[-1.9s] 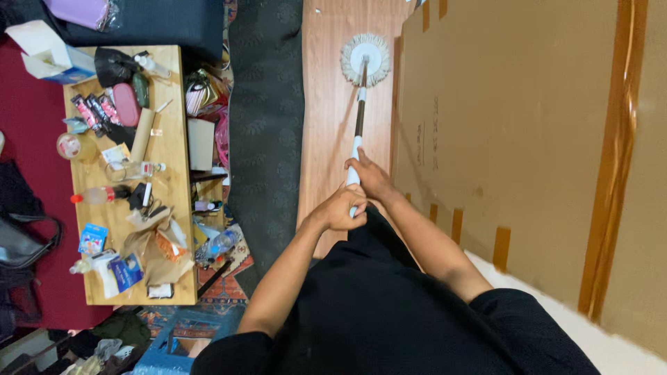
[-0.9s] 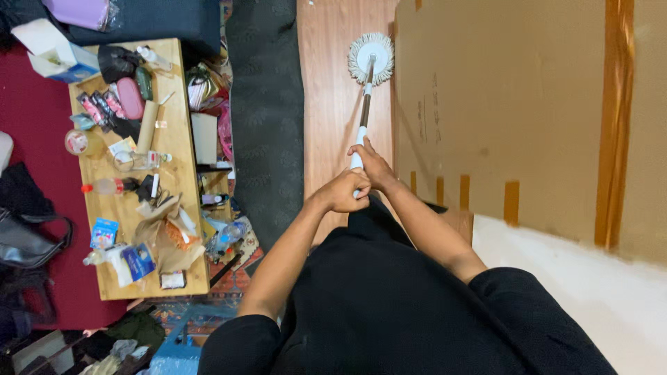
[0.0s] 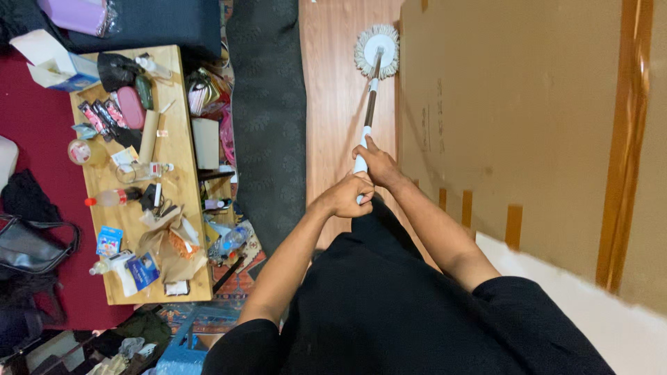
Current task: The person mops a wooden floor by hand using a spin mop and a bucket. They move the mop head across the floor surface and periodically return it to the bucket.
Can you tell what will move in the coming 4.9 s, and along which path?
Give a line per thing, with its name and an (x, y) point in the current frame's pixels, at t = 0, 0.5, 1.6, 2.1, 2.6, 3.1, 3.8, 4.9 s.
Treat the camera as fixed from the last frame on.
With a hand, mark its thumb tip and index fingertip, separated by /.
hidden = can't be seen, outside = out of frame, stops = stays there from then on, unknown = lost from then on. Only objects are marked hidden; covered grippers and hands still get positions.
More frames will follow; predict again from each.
spin mop with round white head: (377, 54) (378, 17) (361, 153) (363, 106) (358, 212) (337, 285) (372, 112) (318, 258)
left hand: (367, 206)/(358, 203) (375, 192)/(367, 189) (364, 277)/(352, 272) (383, 234)/(372, 231) (347, 344)/(336, 343) outside (378, 255)/(372, 252) outside
right hand: (361, 167)/(358, 155) (367, 153)/(362, 143) (348, 227)/(348, 216) (359, 194)/(359, 186) (338, 276)/(337, 266) (317, 332)/(318, 321) (367, 206)/(362, 199) (310, 320)/(304, 314)

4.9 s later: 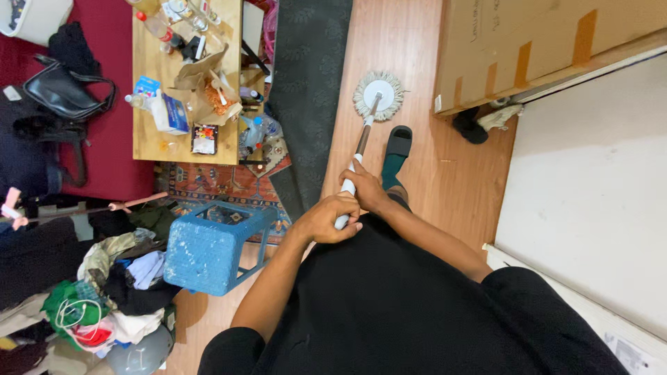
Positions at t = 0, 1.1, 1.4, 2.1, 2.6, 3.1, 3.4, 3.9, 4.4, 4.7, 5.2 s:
spin mop with round white head: (378, 98) outside (372, 7) (371, 84) (382, 15) outside (421, 49) (427, 113) (378, 134) (362, 156) (434, 161)
left hand: (359, 228)/(344, 222) (389, 69)/(382, 72) (380, 120)/(373, 122) (369, 216)/(362, 211) (371, 107)/(362, 104) (402, 102)/(395, 100) (412, 141)/(405, 140) (420, 214)/(413, 215) (377, 248)/(370, 249) (377, 265)/(370, 266) (433, 279)/(427, 279)
right hand: (345, 190)/(341, 180) (372, 77)/(368, 72) (361, 116)/(358, 108) (355, 180)/(352, 172) (353, 97)/(350, 90) (382, 95)/(378, 89) (392, 127)/(392, 117) (398, 177)/(398, 176) (357, 209)/(358, 204) (351, 228)/(352, 221) (405, 229)/(405, 222)

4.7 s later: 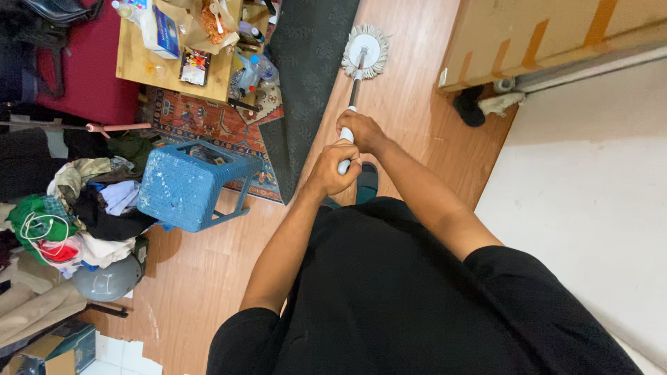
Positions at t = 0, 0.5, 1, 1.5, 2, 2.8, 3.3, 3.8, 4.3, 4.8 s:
spin mop with round white head: (364, 53) (436, 73) (415, 116) (306, 148) (332, 188) (505, 299) (458, 309) (301, 276) (255, 314) (272, 351)
left hand: (358, 163)/(351, 164) (410, 185)/(404, 185) (362, 230)/(355, 228) (272, 278)/(268, 276) (310, 314)/(306, 314) outside outside outside outside outside
right hand: (339, 140)/(341, 133) (392, 152)/(393, 145) (358, 185)/(360, 177) (285, 217)/(283, 211) (317, 249)/(317, 241) (431, 319)/(437, 314) (381, 322)/(387, 316) (282, 315)/(280, 310) (251, 342)/(250, 337) (270, 369)/(270, 364)

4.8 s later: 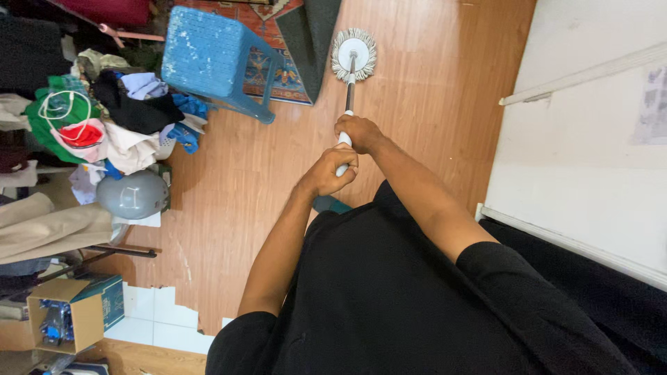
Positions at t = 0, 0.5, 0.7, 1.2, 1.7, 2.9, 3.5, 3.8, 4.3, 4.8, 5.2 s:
spin mop with round white head: (353, 56) (480, 79) (539, 92) (553, 115) (390, 100) (427, 136) (536, 174) (527, 183) (396, 196) (287, 219) (255, 249)
left hand: (354, 171)/(348, 171) (461, 202)/(456, 199) (503, 212)/(496, 210) (489, 214)/(483, 214) (361, 220)/(355, 220) (412, 269)/(409, 269) (487, 300)/(481, 296) (464, 301)/(457, 297) (367, 314)/(360, 313) (299, 347)/(291, 346) (284, 363)/(280, 360)
right hand: (342, 145)/(341, 138) (433, 163)/(432, 155) (468, 170)/(470, 162) (462, 177)/(467, 170) (354, 179)/(353, 173) (397, 215)/(394, 206) (468, 235)/(470, 226) (449, 240)/(453, 231) (365, 252)/(363, 244) (300, 275)/(296, 270) (280, 295)/(277, 287)

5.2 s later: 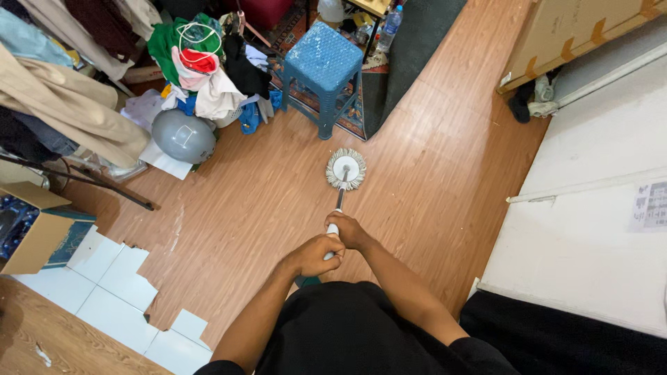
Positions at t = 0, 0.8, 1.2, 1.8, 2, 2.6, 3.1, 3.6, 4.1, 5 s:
spin mop with round white head: (346, 170) (483, 243) (485, 282) (356, 199) (302, 183) (169, 176) (194, 216) (309, 254) (350, 312) (193, 320)
left hand: (339, 262)/(335, 261) (432, 306)/(425, 301) (423, 323)/(413, 321) (327, 282)/(319, 287) (275, 270)/(267, 277) (171, 275)/(171, 280) (202, 338)/(200, 329) (280, 353)/(286, 347) outside outside
right hand: (326, 235)/(327, 226) (425, 272)/(430, 265) (414, 294)/(420, 286) (319, 257)/(322, 250) (276, 249)/(277, 242) (184, 256)/(182, 249) (211, 281)/(218, 271) (292, 301)/(298, 289) (319, 338)/(326, 327) (177, 343)/(181, 331)

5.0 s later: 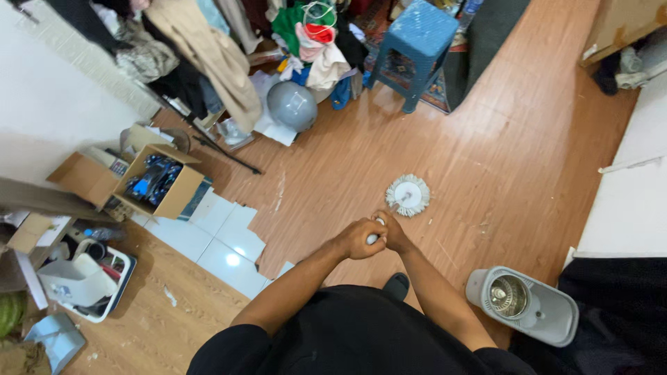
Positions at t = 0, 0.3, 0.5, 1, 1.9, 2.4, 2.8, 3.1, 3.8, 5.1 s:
spin mop with round white head: (407, 196) (344, 180) (287, 187) (308, 211) (473, 287) (461, 314) (402, 296) (339, 283) (265, 276) outside
left hand: (383, 242)/(378, 242) (330, 242)/(327, 242) (298, 252)/(294, 252) (301, 284)/(300, 280) (448, 353)/(443, 352) outside outside outside outside outside
right hand: (371, 231)/(374, 222) (325, 223)/(326, 217) (294, 229)/(292, 223) (306, 258)/(305, 245) (427, 314)/(431, 305) (410, 333)/(414, 322) (352, 325)/(355, 315) (303, 323)/(305, 313) (264, 324)/(263, 311) outside

